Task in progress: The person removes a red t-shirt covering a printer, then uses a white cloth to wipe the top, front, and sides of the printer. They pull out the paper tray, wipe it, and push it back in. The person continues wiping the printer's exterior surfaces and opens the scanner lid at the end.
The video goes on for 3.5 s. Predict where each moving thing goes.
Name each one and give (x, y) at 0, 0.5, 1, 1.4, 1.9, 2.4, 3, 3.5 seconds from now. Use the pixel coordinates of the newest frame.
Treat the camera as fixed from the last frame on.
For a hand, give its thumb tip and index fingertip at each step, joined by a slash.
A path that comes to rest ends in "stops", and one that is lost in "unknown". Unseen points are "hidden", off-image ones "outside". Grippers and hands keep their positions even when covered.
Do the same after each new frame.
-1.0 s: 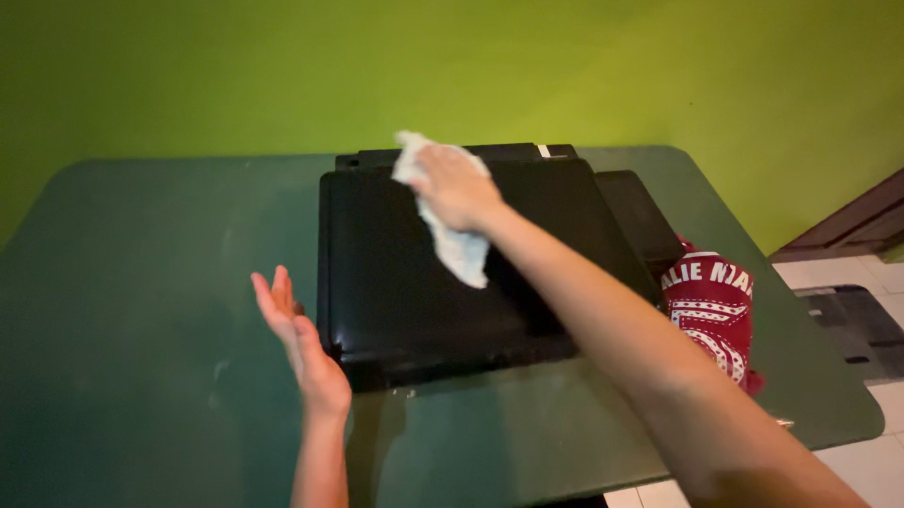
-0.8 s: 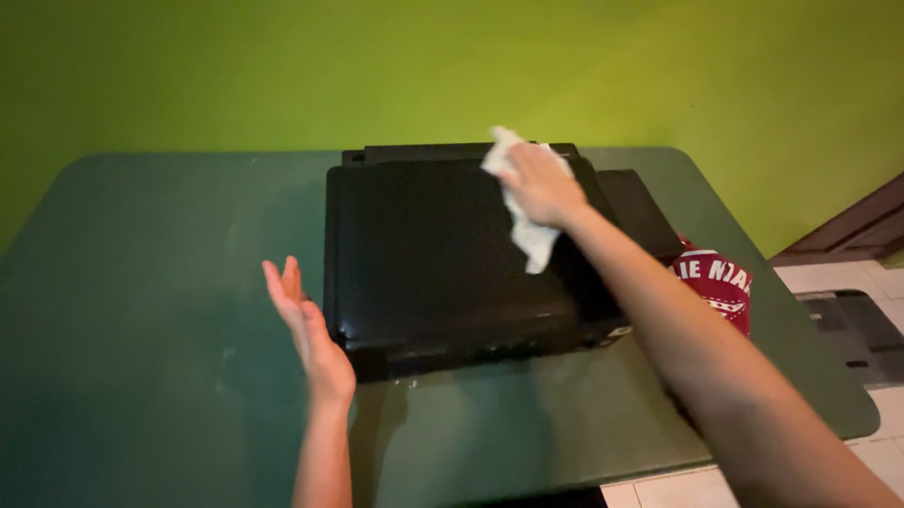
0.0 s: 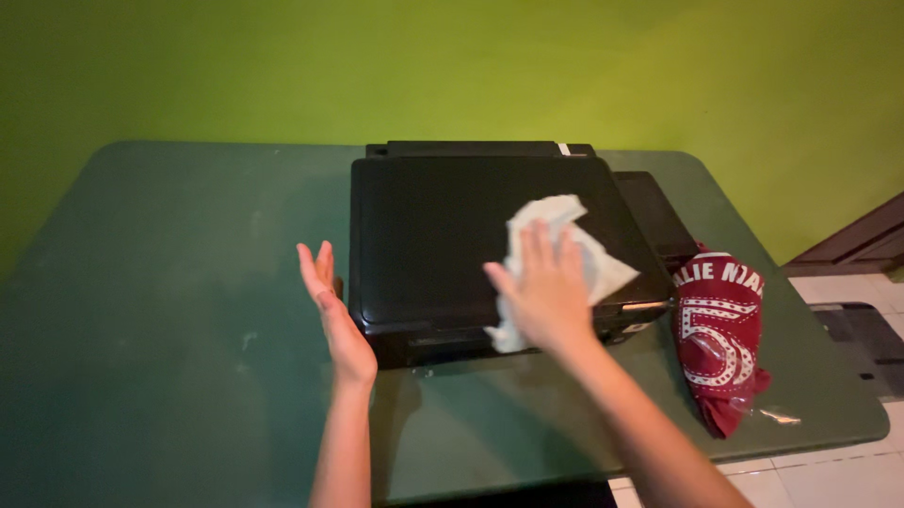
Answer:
white cloth: (554, 268) (397, 270) (596, 284) (712, 363) (651, 457) (607, 459) (604, 441) (585, 436)
black printer scanner lid: (497, 237) (497, 237) (497, 237) (497, 237) (497, 237) (501, 236) (519, 177) (496, 87)
left hand: (319, 294)/(299, 246) (291, 324)/(283, 260) (301, 312)/(278, 261) (344, 313)/(292, 272) (532, 340)/(535, 319) (531, 337)/(529, 321) (557, 202)/(538, 198) (533, 0)/outside
right hand: (491, 267)/(530, 224) (339, 332)/(335, 276) (585, 314)/(591, 273) (779, 330)/(734, 319) (681, 384)/(645, 392) (640, 391)/(605, 394) (635, 389)/(604, 389) (617, 399)/(589, 395)

